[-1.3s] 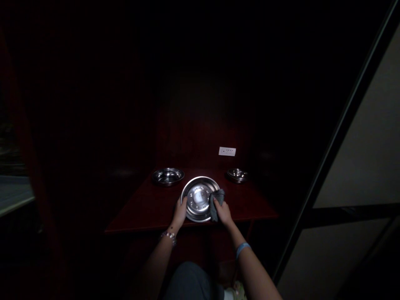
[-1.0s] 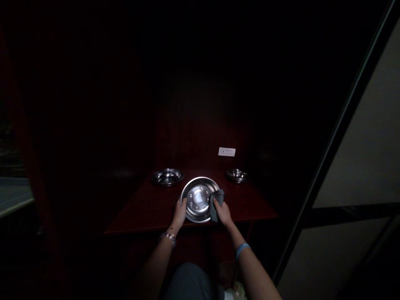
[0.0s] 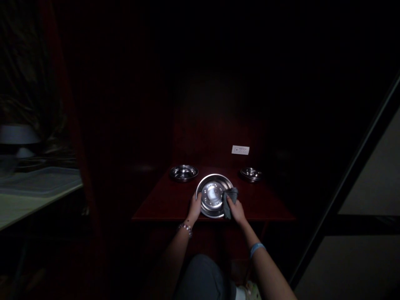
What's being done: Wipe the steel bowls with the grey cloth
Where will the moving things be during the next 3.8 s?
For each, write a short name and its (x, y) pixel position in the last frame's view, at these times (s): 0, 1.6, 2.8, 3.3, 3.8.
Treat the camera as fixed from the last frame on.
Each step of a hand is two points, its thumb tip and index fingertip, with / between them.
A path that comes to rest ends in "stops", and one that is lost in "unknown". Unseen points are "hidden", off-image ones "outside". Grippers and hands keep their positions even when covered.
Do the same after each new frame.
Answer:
large steel bowl: (214, 196) (215, 195) (212, 180) (208, 183) (215, 185)
grey cloth: (229, 201) (229, 202) (219, 194) (216, 199) (221, 199)
left hand: (202, 192)/(204, 190) (202, 192)/(203, 190) (210, 194)/(210, 191) (195, 188)/(198, 184) unknown
right hand: (228, 196)/(226, 204) (226, 201)/(226, 204) (218, 191)/(217, 193) (217, 193)/(215, 192) (223, 191)/(221, 188)

